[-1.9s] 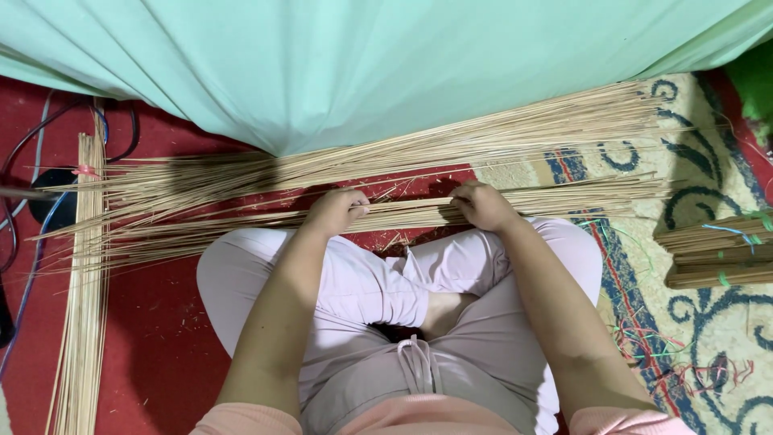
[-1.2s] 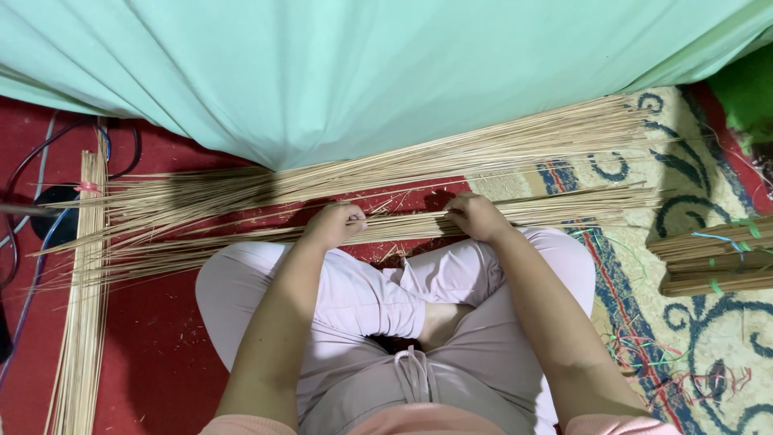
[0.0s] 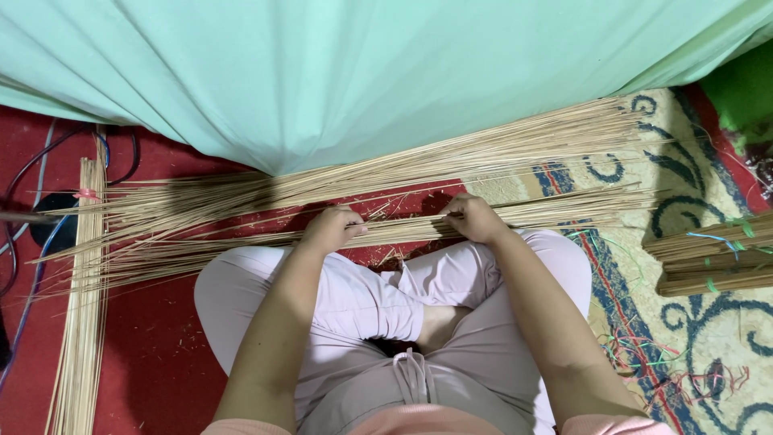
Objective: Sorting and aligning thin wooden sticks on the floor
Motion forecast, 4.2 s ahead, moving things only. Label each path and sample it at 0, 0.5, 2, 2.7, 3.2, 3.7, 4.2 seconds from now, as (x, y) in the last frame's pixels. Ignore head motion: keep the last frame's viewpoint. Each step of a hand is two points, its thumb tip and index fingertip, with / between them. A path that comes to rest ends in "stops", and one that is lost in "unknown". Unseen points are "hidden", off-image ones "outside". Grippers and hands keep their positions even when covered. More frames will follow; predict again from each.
bunch of thin wooden sticks: (402, 231) (402, 231) (398, 232) (407, 225) (385, 211) (372, 202) outside
left hand: (360, 233)/(361, 230) (362, 232)/(365, 230) (356, 254)/(361, 226) (395, 245)/(384, 214) (318, 231)/(310, 190) (105, 192)/(118, 218) (368, 200)/(322, 159)
right hand: (446, 223)/(444, 217) (446, 223)/(443, 217) (440, 243)/(432, 209) (449, 230)/(445, 208) (471, 219)/(471, 200) (551, 209)/(552, 197) (700, 64)/(713, 110)

